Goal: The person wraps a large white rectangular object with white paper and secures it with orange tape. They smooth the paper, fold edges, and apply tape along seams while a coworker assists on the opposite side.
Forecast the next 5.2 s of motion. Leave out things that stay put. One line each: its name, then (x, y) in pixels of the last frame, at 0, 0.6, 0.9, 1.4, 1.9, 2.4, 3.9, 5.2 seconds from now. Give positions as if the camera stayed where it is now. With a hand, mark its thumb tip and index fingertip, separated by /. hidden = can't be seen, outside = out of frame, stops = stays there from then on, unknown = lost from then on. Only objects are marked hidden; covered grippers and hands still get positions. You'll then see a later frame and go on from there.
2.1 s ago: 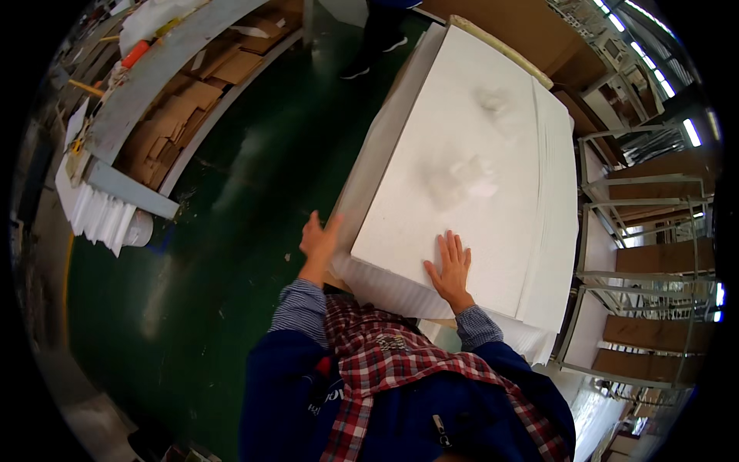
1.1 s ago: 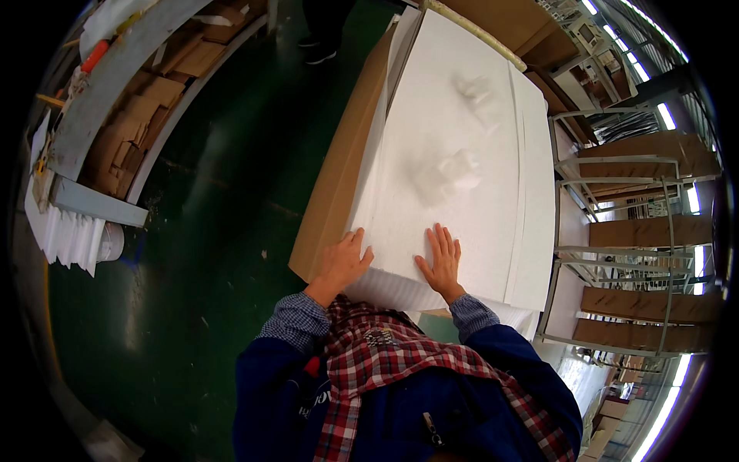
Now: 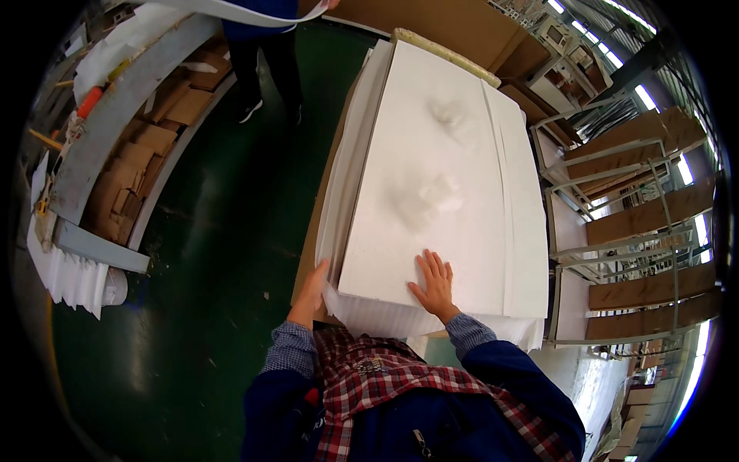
thin white wrapping sheet: (346, 167) (353, 175) (355, 190) (348, 301) (339, 279) (339, 275) (338, 249) (323, 225)
left hand: (325, 258)/(331, 264) (345, 268)/(344, 273) (356, 284)/(346, 268) (372, 292)/(358, 275) (381, 299)/(359, 283) (363, 295)/(354, 281) (310, 296)/(310, 304) (365, 290)/(340, 279)

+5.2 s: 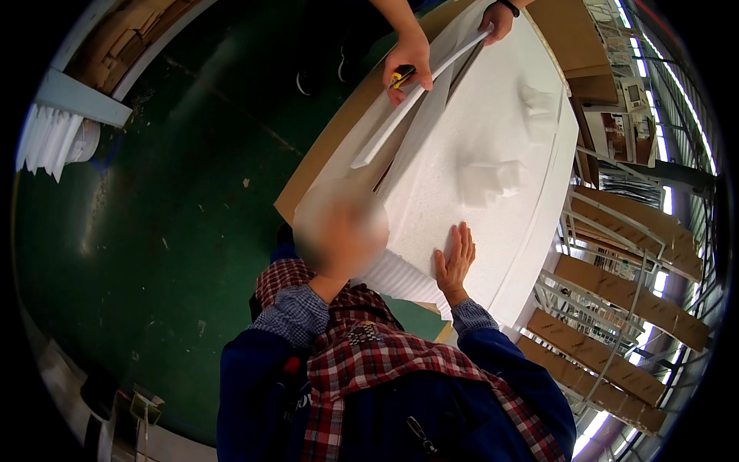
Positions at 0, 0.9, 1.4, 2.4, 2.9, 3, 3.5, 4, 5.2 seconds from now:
thin white wrapping sheet: (372, 144) (361, 150) (359, 149) (418, 137) (421, 128) (416, 136) (433, 118) (441, 93) (455, 73)
left hand: (382, 235)/(356, 210) (389, 244)/(388, 234) (337, 197)/(330, 198) (363, 221)/(365, 220) (358, 223)/(359, 219) (355, 229)/(354, 222) (367, 252)/(373, 219) (248, 163)/(253, 151) unknown
right hand: (436, 251)/(455, 228) (435, 251)/(454, 227) (434, 250)/(454, 227) (430, 249)/(449, 227) (430, 244)/(450, 222) (428, 247)/(448, 226) (373, 225)/(384, 199) (372, 242)/(394, 215) (367, 248)/(389, 238)

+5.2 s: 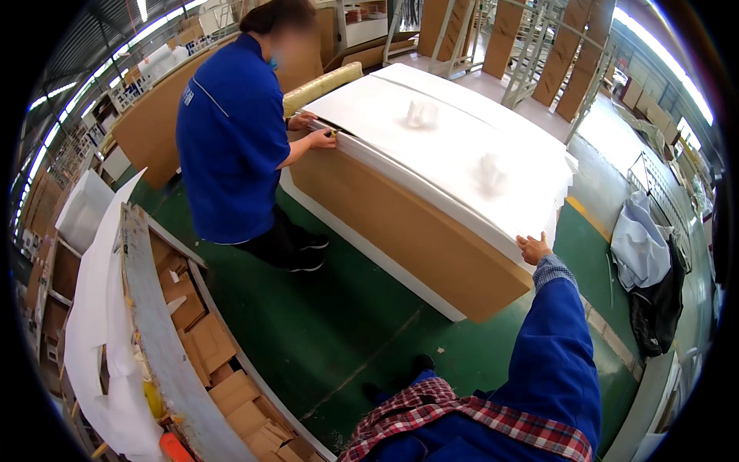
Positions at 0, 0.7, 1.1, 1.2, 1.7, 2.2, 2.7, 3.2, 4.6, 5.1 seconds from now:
orange tape dispenser: (176, 447) (292, 409) (507, 235) (516, 229) (515, 239) (526, 239) (521, 254) (530, 239) (537, 208) (538, 207)
thin white wrapping sheet: (416, 185) (466, 199) (485, 192) (480, 181) (519, 174) stops
left hand: (187, 423)/(178, 424) (320, 377)/(298, 363) (500, 257)/(487, 246) (515, 249)/(504, 240) (531, 248)/(524, 244) (510, 275)/(500, 270) (485, 279)/(483, 272) (488, 274)/(485, 270) (532, 252)/(525, 244) (528, 253)/(523, 248)
right hand: (525, 257)/(518, 242) (513, 255)/(506, 245) (513, 258)/(506, 249) (514, 259)/(507, 250) (530, 237)/(523, 233) (539, 253)/(526, 254) (530, 258)/(517, 257) (526, 240)/(529, 241) (543, 205)/(534, 213) (542, 204)/(534, 213)

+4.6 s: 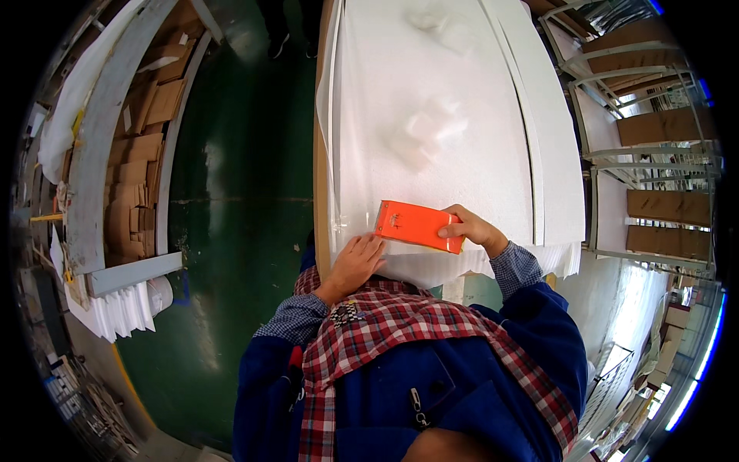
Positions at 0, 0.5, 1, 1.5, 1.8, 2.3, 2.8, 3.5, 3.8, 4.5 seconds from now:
orange tape dispenser: (419, 226) (417, 225) (425, 228) (484, 220) (467, 218) (442, 225) (514, 180) (494, 191) stops
thin white wrapping sheet: (329, 121) (329, 121) (329, 121) (329, 121) (329, 121) (329, 121) (329, 121) (337, 109) (332, 118) (312, 94)
left hand: (381, 261)/(381, 244) (376, 256)/(373, 244) (376, 256)/(372, 244) (377, 255)/(375, 242) (379, 254)/(377, 247) (392, 265)/(388, 238) (412, 277)/(400, 244) (336, 210)/(327, 205) (345, 222)/(332, 218) (360, 212)/(333, 191)
right hand: (439, 235)/(430, 232) (436, 233)/(427, 230) (438, 235)/(439, 231) (481, 227)/(505, 227) (453, 219)/(475, 223) (439, 232)/(443, 226) (492, 195)/(512, 195) (386, 245)/(401, 209) (389, 250)/(409, 209) (394, 253)/(411, 209)

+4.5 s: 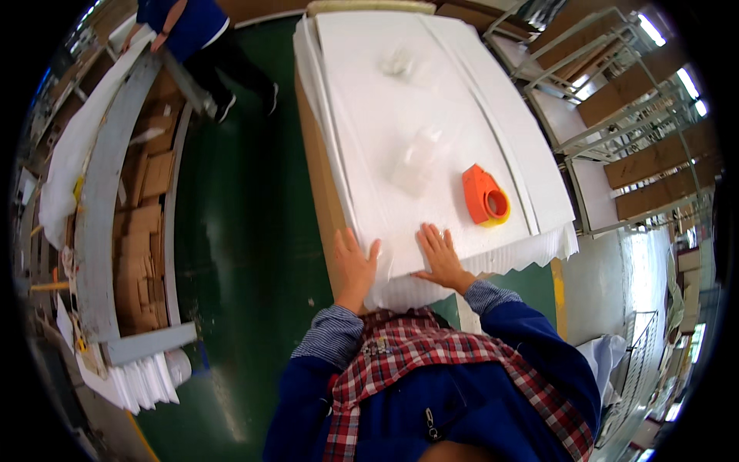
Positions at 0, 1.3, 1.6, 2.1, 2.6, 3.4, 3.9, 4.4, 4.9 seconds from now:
thin white wrapping sheet: (326, 144) (381, 121) stops
long white foam board: (508, 110) (545, 154) (527, 147) (539, 138) (544, 139) (531, 131) (532, 120) stops
narrow white foam strip: (483, 115) (483, 115) (483, 115) (494, 128) (494, 121) stops
left hand: (378, 245)/(350, 232) (435, 256)/(433, 234) (523, 242)/(521, 209) (525, 241)/(517, 208) (516, 245)/(515, 213) (515, 242)/(515, 215) (524, 240)/(517, 213) stops
right hand: (414, 276)/(421, 233) (557, 229)/(565, 221) (552, 205)/(561, 198) (541, 209)/(554, 198) (541, 215)/(549, 200) (536, 209)/(547, 194) stops

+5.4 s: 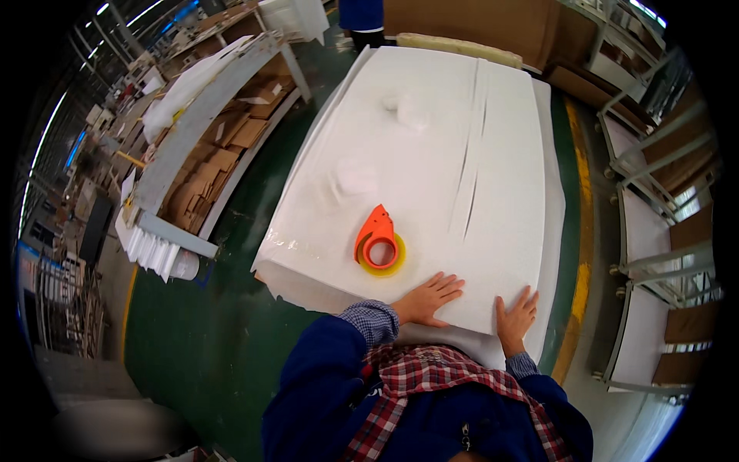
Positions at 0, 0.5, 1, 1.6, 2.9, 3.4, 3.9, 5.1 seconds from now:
long white foam board: (510, 185) (510, 185) (511, 182) (506, 177) (504, 190) (506, 192) (509, 192) (524, 199)
left hand: (447, 325)/(461, 291) (450, 324)/(462, 290) (359, 270)/(348, 259) (288, 228)/(278, 236) (283, 226)/(272, 243) (283, 226)/(272, 243) (280, 224)/(265, 224) (459, 300)/(465, 266)
right hand: (500, 301)/(531, 287) (502, 299)/(533, 286) (507, 301)/(536, 287) (515, 304)/(542, 290) (504, 305)/(534, 291) (503, 307)/(534, 293) (497, 302)/(530, 289) (490, 298)/(524, 287)

